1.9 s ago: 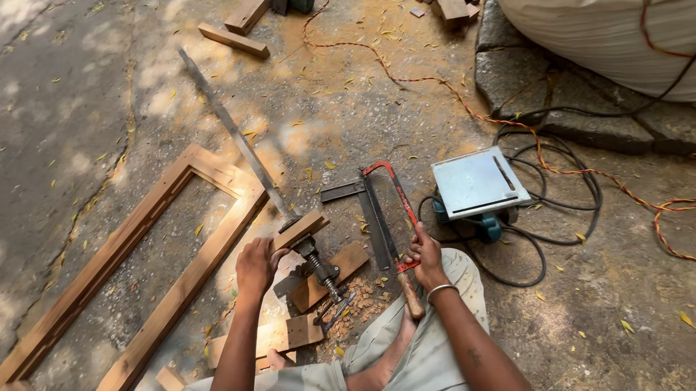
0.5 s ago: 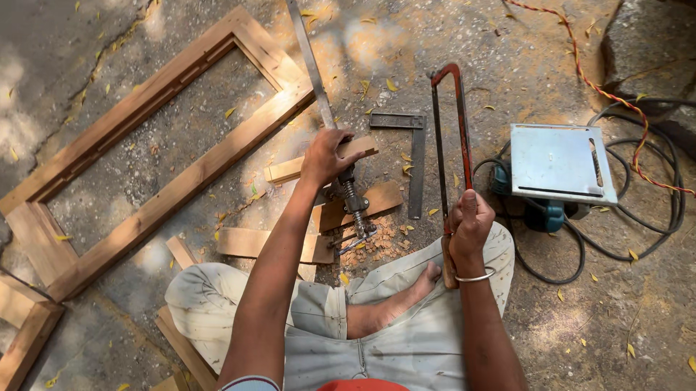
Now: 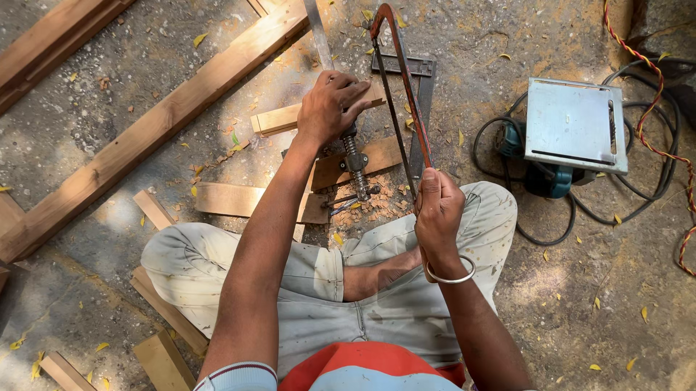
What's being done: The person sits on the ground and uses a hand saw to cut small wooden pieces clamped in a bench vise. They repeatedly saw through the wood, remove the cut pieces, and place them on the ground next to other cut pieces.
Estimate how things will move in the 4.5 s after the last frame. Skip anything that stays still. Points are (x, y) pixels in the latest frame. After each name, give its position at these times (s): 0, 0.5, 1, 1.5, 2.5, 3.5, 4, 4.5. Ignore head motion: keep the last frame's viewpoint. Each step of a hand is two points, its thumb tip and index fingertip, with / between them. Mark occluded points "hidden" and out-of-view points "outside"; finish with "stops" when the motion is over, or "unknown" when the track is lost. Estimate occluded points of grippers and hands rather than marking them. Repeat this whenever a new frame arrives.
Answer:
red-framed hacksaw: (405, 119) (393, 121) (393, 126) (393, 129) (397, 131) (399, 138) (395, 125) (387, 90)
right hand: (430, 171)/(421, 195) (415, 172)/(410, 197) (412, 177)/(406, 200) (421, 179)/(417, 205) (418, 183)/(413, 209) (421, 180)/(418, 208) (415, 162)/(413, 191) (397, 108)/(399, 133)

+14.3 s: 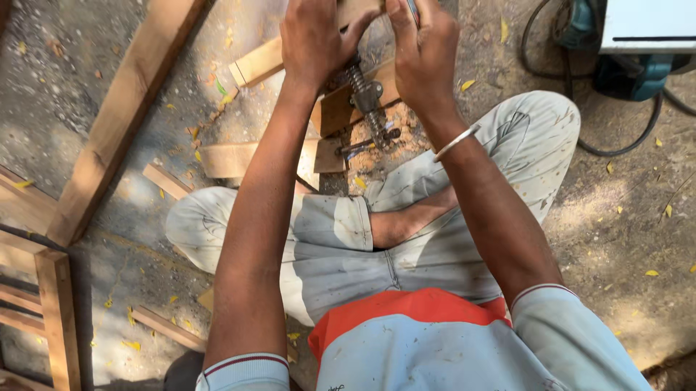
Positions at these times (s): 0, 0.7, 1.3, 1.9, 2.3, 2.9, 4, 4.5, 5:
red-framed hacksaw: (411, 13) (504, 23) (489, 11) (493, 10) (491, 11) outside hidden hidden (509, 48)
short wooden slat with scored ends: (302, 41) (303, 24) (311, 101) (353, 112) (399, 141) (298, 169) (119, 266) (189, 272) (198, 245)
left hand: (377, 11)/outside (300, 60)/(272, 43) (258, 93)/(245, 102) (318, 158)/(289, 122) (380, 205)/(352, 149) (299, 211)/(305, 187) (141, 257)/(128, 255) (206, 271)/(194, 277) (215, 246)/(205, 256)
right hand: (403, 14)/(405, 31) (559, 36)/(516, 38) (526, 15)/(506, 31) stops

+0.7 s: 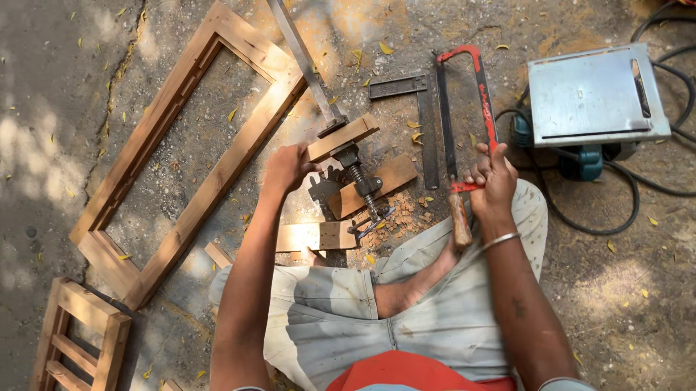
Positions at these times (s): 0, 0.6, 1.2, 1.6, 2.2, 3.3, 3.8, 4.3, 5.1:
red-framed hacksaw: (465, 136) (458, 129) (460, 128) (458, 129) (462, 122) hidden hidden (486, 153) (471, 128)
short wooden slat with scored ends: (326, 146) (302, 178) (326, 184) (358, 202) (299, 226) (170, 319) (222, 351) (234, 323) (223, 287)
left hand: (323, 167)/(306, 158) (273, 175)/(265, 179) (307, 214)/(289, 190) (347, 247)/(330, 209) (296, 255)/(306, 243) (187, 312)/(178, 313) (236, 351)/(225, 357) (248, 324)/(238, 334) (235, 276)/(210, 284)
right hand: (507, 141)/(479, 145) (487, 130)/(475, 141) stops

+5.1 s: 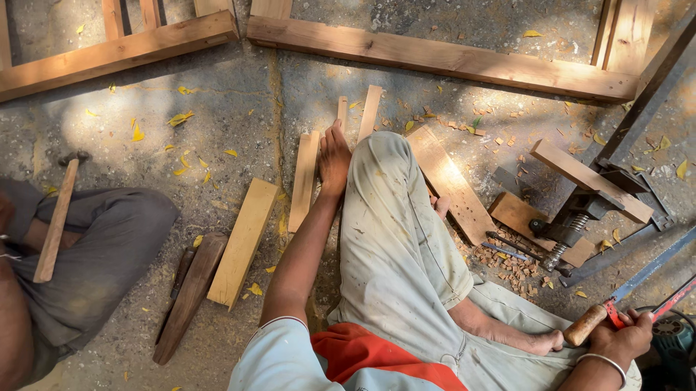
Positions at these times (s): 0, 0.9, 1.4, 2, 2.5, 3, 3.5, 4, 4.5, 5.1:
red-framed hacksaw: (647, 295) (625, 301) (633, 295) (631, 294) (618, 295) (621, 289) (660, 294) (657, 286) (651, 279) (654, 280)
short wooden slat with scored ends: (340, 130) (343, 123) (356, 115) stops
short light-brown wooden slat: (302, 181) (302, 181) (302, 181) (302, 181) (304, 172) (306, 154) (529, 154) (607, 187) (610, 190) (592, 184)
left hand: (358, 136)/(337, 115) (342, 133)/(336, 118) (371, 125)/(355, 88) (371, 130)/(347, 93) (314, 172)/(300, 164) (303, 138)/(301, 129) (509, 140)/(497, 129) (591, 181)/(599, 149) (572, 190)/(585, 163) (562, 185)/(563, 162)
right hand: (670, 306)/(651, 305) (666, 305)/(649, 304) (665, 302)/(650, 303) (665, 304)/(649, 305) (661, 300)/(647, 304) (663, 307)/(638, 301) (690, 335)/(658, 317) (672, 331)/(646, 311) (660, 324)/(636, 305) (664, 324)/(638, 306)

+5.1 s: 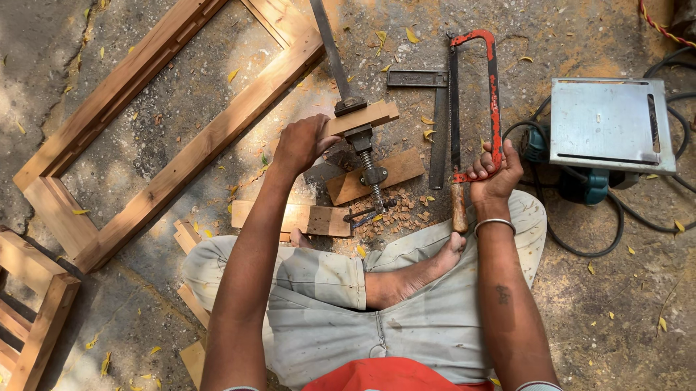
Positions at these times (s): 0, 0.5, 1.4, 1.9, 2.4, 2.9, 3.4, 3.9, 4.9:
red-framed hacksaw: (474, 119) (474, 119) (474, 119) (472, 113) (410, 129) (396, 141) (395, 146) (395, 140) (402, 148)
left hand: (339, 140)/(325, 125) (372, 128)/(357, 95) (376, 124)/(369, 100) (379, 123)/(370, 99) (380, 120)/(374, 102) (383, 120)/(376, 103) (384, 121)/(378, 104) stops
right hand: (513, 141)/(489, 146) (512, 141)/(489, 146) (510, 139)/(489, 146) (497, 129)/(486, 149) (438, 175)/(436, 200) (420, 179)/(424, 204) (422, 180)/(420, 205) (424, 188)/(424, 213) (430, 201)/(432, 227)

